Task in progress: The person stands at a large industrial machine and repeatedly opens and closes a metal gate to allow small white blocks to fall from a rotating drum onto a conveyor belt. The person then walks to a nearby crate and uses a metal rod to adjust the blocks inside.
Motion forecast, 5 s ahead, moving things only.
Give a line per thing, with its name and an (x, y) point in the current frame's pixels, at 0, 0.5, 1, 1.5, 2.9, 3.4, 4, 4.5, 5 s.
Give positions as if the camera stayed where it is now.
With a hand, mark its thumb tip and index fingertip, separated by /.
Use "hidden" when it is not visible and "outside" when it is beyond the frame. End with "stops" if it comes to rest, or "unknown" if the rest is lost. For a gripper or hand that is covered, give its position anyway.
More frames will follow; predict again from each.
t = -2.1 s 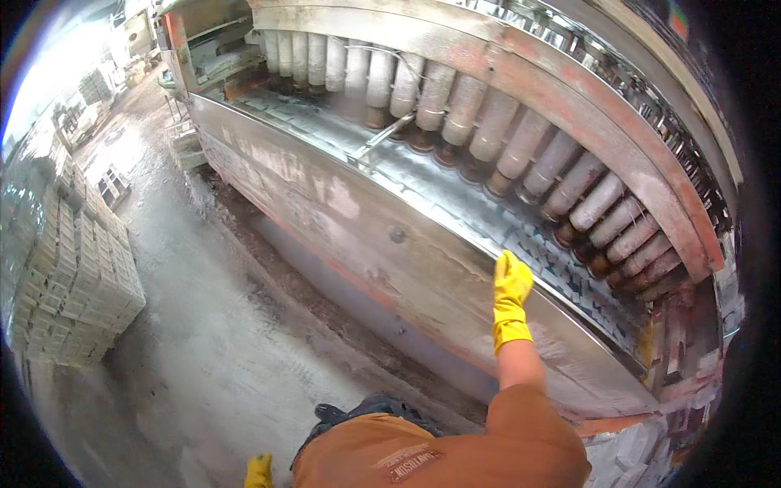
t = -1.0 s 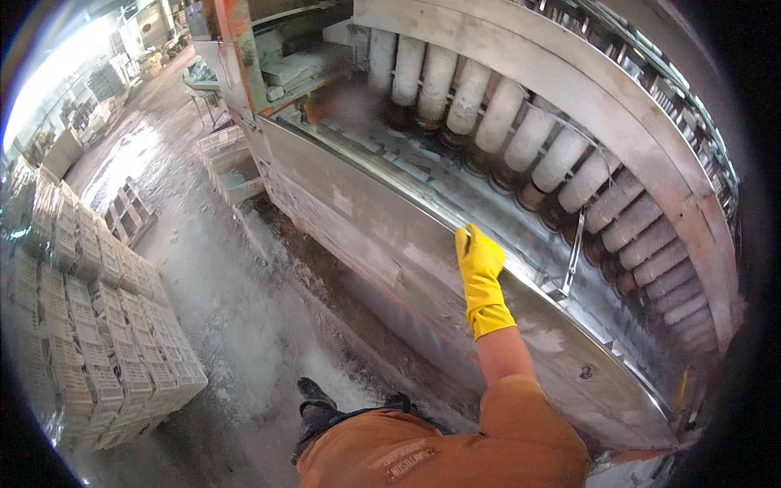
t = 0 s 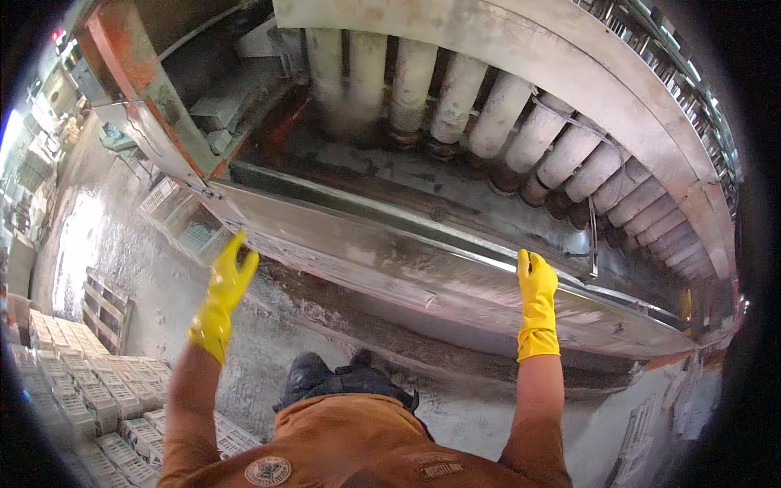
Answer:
left hand: (254, 258)/(241, 235) (258, 167)/(245, 166) (253, 142)/(240, 134) (257, 146)/(240, 136) (230, 154)/(219, 148) (228, 153)/(216, 147) (225, 151)/(215, 146) (225, 147)/(215, 142) (227, 141)/(216, 138)
right hand: (523, 253)/(527, 257) (548, 233)/(556, 240) (551, 222)/(561, 233) (551, 227)/(565, 234) (542, 245)/(555, 251) (543, 249)/(553, 257) (542, 254)/(555, 259) (543, 248)/(555, 254) (543, 238)/(553, 246)

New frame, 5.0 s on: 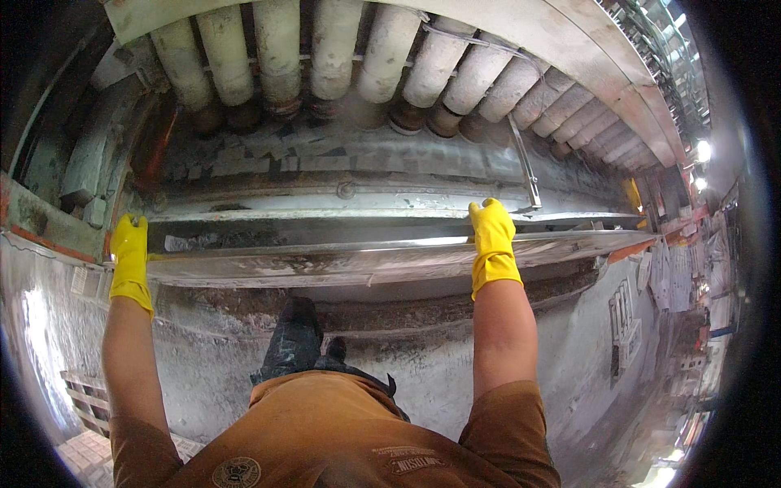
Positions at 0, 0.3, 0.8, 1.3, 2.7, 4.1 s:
right hand: (473, 204)/(487, 206) (474, 202)/(487, 204) (475, 199)/(488, 201) (475, 193)/(491, 192) (478, 205)/(489, 207) (482, 218)/(493, 218)

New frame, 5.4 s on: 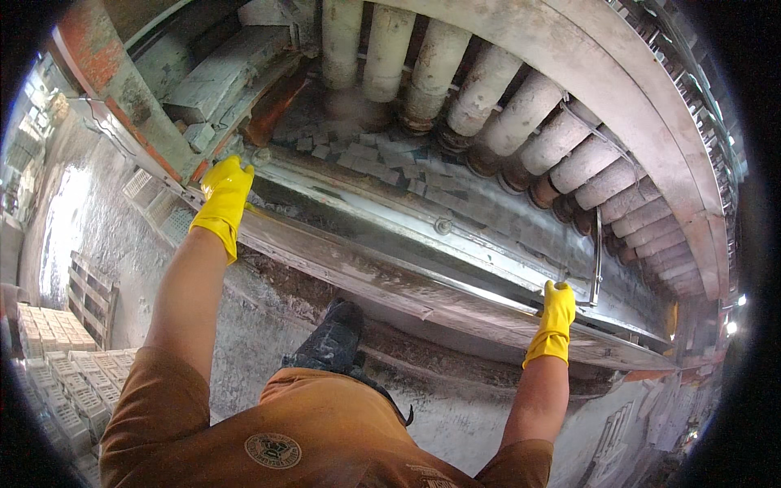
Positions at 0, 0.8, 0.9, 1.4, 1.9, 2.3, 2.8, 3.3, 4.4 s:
right hand: (550, 281)/(556, 286) (547, 272)/(553, 277) (550, 272)/(554, 278) (553, 259)/(557, 268) (548, 253)/(554, 256) (474, 224)/(487, 227) (470, 253)/(474, 258) (464, 276)/(466, 276) (446, 322)/(448, 315)

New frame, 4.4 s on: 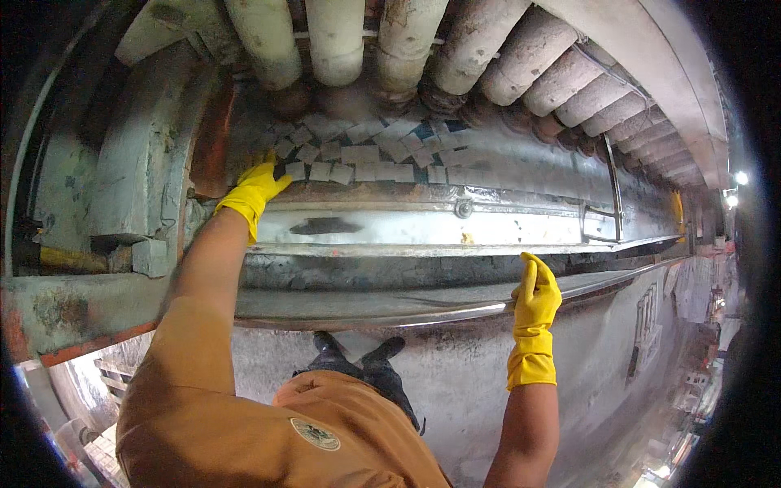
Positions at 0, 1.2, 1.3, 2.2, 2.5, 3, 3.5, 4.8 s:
left hand: (286, 175)/(272, 146) (301, 182)/(289, 150) (303, 181)/(289, 149) (248, 269)/(230, 243) (219, 237)/(200, 227) (202, 203)/(186, 201) (211, 184)/(196, 184) (339, 174)/(319, 162)
right hand: (532, 263)/(528, 257) (536, 284)/(531, 277) (537, 282)/(531, 275) (518, 268)/(521, 255) (563, 260)/(566, 248) (602, 210)/(606, 211) (594, 202)/(605, 199) (596, 225)/(600, 221)

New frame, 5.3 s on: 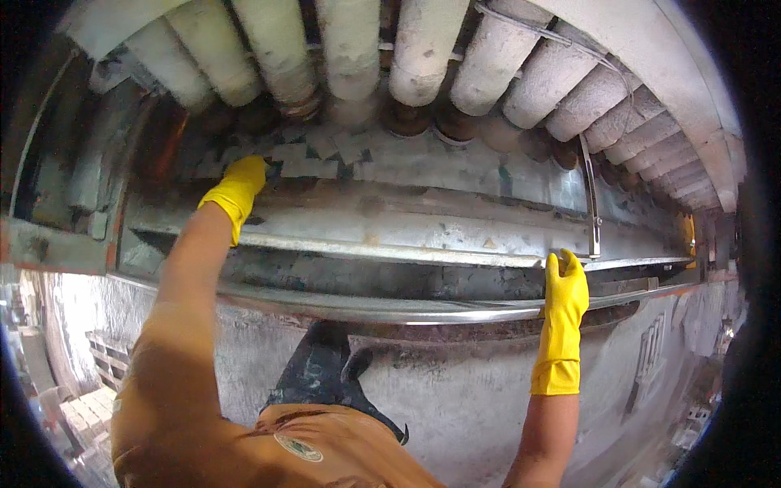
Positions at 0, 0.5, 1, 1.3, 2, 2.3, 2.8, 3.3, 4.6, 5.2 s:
left hand: (258, 172)/(256, 165) (144, 280)/(157, 272) (152, 335)/(149, 328) (165, 291)/(144, 273) (185, 237)/(176, 235) (185, 233)/(175, 232) (186, 235)/(177, 234) (185, 237)/(182, 236) (186, 238)/(182, 238) (198, 238)/(187, 236)
right hand: (550, 255)/(563, 251) (555, 244)/(565, 244) (552, 238)/(558, 239) (531, 249)/(539, 246) (528, 254)/(540, 254) (530, 250)/(541, 250) (531, 248)/(543, 246) (539, 241)/(550, 239) (535, 246)/(544, 244) (523, 244)/(530, 247)

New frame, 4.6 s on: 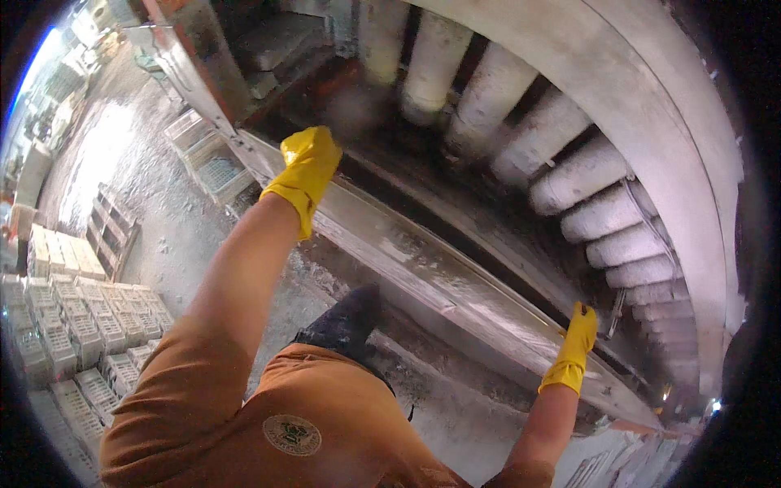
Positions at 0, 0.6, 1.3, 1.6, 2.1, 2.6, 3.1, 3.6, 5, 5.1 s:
left hand: (344, 142)/(334, 140) (348, 149)/(335, 140) (361, 167)/(351, 157) (388, 180)/(393, 163) (425, 174)/(436, 170) (432, 181)/(431, 175) (432, 181)/(438, 173) (427, 192)/(433, 179) (361, 120)/(353, 113) (360, 116)/(349, 110)
right hand: (582, 302)/(585, 305) (574, 297)/(574, 303) (576, 308)/(580, 315) (556, 300)/(560, 305) (554, 312)/(557, 317) (555, 311)/(559, 316) (555, 312)/(559, 316) (554, 311)/(558, 316) (574, 275)/(577, 284) (574, 277)/(578, 285)

